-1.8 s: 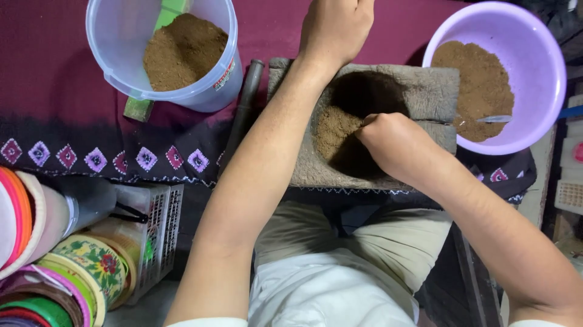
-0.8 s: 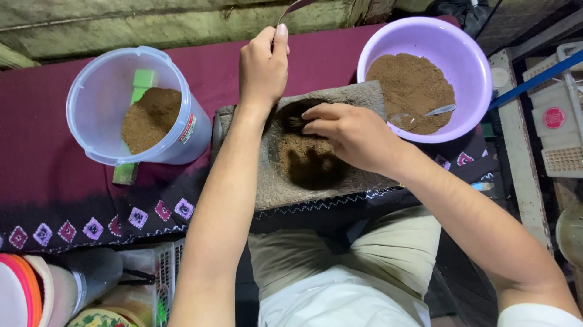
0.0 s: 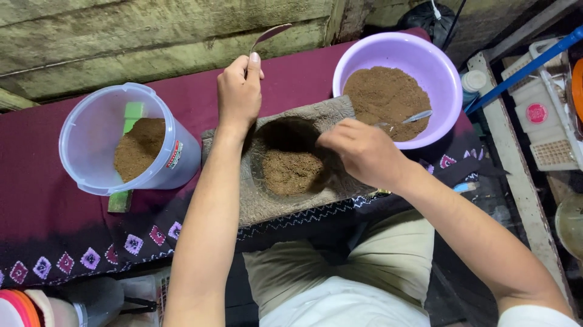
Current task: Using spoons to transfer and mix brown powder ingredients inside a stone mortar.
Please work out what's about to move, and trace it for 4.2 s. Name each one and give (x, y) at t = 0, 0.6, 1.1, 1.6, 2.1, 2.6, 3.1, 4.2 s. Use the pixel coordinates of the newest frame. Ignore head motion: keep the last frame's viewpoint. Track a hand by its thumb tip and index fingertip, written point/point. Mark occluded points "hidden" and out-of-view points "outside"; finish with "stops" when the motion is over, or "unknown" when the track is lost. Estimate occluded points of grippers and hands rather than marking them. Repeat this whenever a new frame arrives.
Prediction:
large metal spoon: (255, 45) (255, 44) (256, 43) (259, 43) (266, 44) (266, 50) (274, 60) (276, 59)
small metal spoon: (405, 121) (405, 121) (405, 121) (405, 121) (405, 121) (405, 121) (404, 123) (419, 98)
left hand: (253, 54)/(261, 79) (255, 57)/(262, 81) (253, 54)/(262, 79) (255, 55)/(263, 77) (265, 56)/(269, 78) (265, 62)/(259, 67) (274, 67)/(267, 69) (274, 64)/(267, 71)
right hand: (334, 153)/(327, 150) (324, 166)/(320, 166) (323, 166)/(321, 165) (328, 158)/(326, 160) (325, 160)/(320, 161) (331, 159)/(323, 162) (421, 122)/(418, 118) (446, 110)/(443, 96)

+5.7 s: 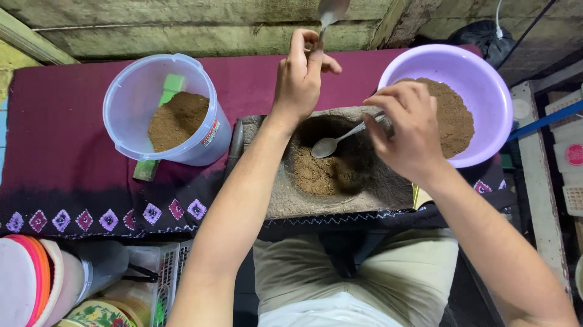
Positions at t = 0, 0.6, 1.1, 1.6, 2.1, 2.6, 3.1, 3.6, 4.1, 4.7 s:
large metal spoon: (322, 33) (362, 63) (447, 67) (454, 109) (361, 146) (346, 165) (361, 165) (343, 161) (362, 154) (372, 173)
small metal spoon: (351, 133) (352, 142) (349, 137) (347, 132) (317, 100) (316, 102) stops
left hand: (318, 45)/(323, 46) (359, 69)/(356, 72) (388, 149)/(378, 132) (384, 115)/(377, 116) (340, 57)/(334, 69) (334, 53)/(327, 67) (332, 55)/(325, 68) (328, 54)/(323, 64) (332, 54)/(325, 66) (337, 61)/(330, 70)
right hand: (364, 115)/(368, 104) (355, 107)/(354, 107) (441, 116)/(432, 118) (466, 153)/(459, 153) (392, 158)/(402, 170) (388, 190)/(375, 173) (395, 189)/(388, 176) (377, 183)/(368, 170) (392, 190)/(379, 163) (399, 186)/(408, 187)

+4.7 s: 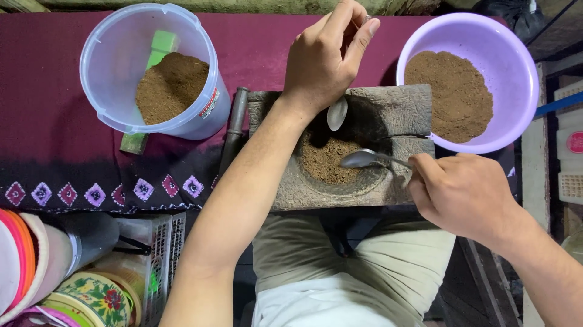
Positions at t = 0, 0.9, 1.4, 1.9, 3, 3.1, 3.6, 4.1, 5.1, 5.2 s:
large metal spoon: (390, 159) (370, 170) (367, 173) (364, 167) (541, 72) (541, 76) (463, 117) (481, 113) (378, 126) (374, 125)
left hand: (374, 25)/(362, 36) (366, 20)/(353, 30) (364, 19)/(351, 32) (368, 17)/(357, 30) (362, 17)/(349, 30) (360, 18)/(349, 29) (356, 16)/(344, 27) (358, 16)/(346, 28) (351, 8)/(345, 19) (352, 7)/(346, 20)
right hand: (420, 175)/(429, 176) (401, 174)/(391, 174) (392, 172)/(377, 170) (371, 166)/(386, 169) (546, 83)/(550, 77) (546, 86)/(549, 81) (474, 122)/(469, 116) (487, 119)/(485, 115) (402, 144)/(406, 155) (396, 145)/(397, 149)

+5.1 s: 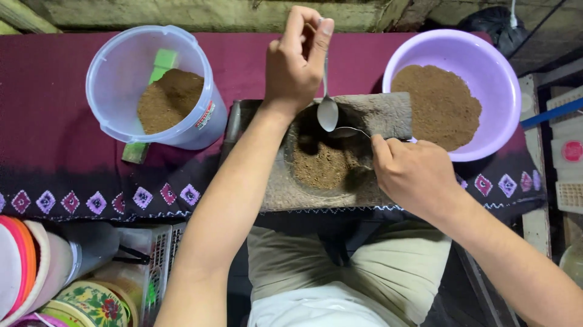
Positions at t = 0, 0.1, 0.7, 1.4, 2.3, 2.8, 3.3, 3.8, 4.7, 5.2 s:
large metal spoon: (363, 133) (359, 131) (323, 152) (351, 133) (360, 144) (354, 143) (372, 145) (373, 154) (367, 162) (356, 176)
right hand: (386, 149)/(389, 160) (380, 150)/(381, 154) (357, 184)/(332, 158) (385, 152)/(361, 136) (390, 167)/(370, 146) (381, 164)/(364, 144) (407, 165)/(385, 146) (398, 162)/(391, 159) (394, 170)/(391, 172) (379, 175)/(370, 180)

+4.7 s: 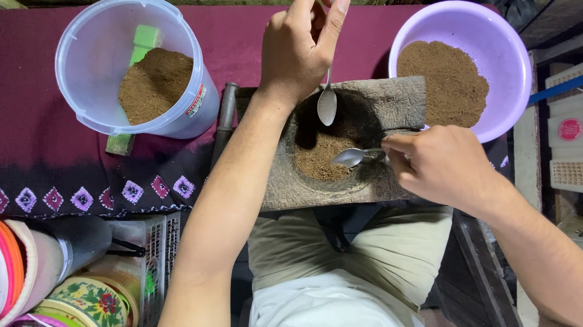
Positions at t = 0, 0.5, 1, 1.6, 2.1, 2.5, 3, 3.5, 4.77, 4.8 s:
large metal spoon: (374, 151) (363, 166) (355, 170) (477, 92) (541, 46) (386, 129) (325, 148) (364, 145) (371, 141) (370, 140)
left hand: (343, 2)/(336, 14) (344, 2)/(336, 13) outside/(336, 12) outside/(336, 11) (350, 4)/(336, 16) (332, 2)/(330, 13) (333, 4)/(325, 24) (333, 2)/(322, 25) stops
right hand: (404, 158)/(400, 160) (388, 164)/(378, 169) (374, 164)/(369, 168) (501, 87)/(500, 92) (546, 64)/(549, 72) (409, 132)/(412, 136) (357, 168)/(341, 156) (396, 137)/(375, 143) (409, 141)/(385, 137) (410, 141)/(385, 137)

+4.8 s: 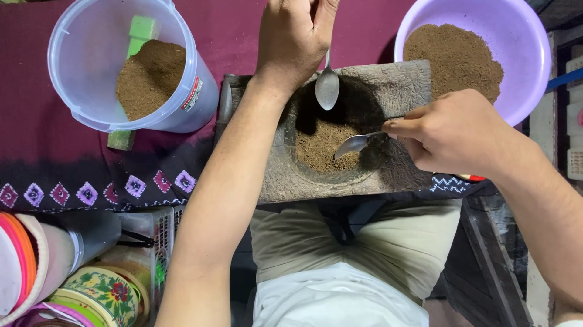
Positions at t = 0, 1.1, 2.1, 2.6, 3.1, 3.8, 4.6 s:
large metal spoon: (375, 134) (369, 153) (553, 34) (353, 115) (375, 142) (368, 125) (349, 110)
small metal spoon: (328, 53) (334, 55) (339, 53) (321, 48) (322, 52) (319, 52) (314, 52)
left hand: outside/(318, 14) outside outside/(335, 6) outside outside/(303, 20) outside/(304, 15) outside/(309, 4)
right hand: (417, 134)/(391, 130) (386, 143)/(388, 149) (559, 60)/(568, 63) (375, 125)/(370, 125) (402, 155)/(390, 154) (383, 147)/(390, 148) (373, 134)/(361, 121)

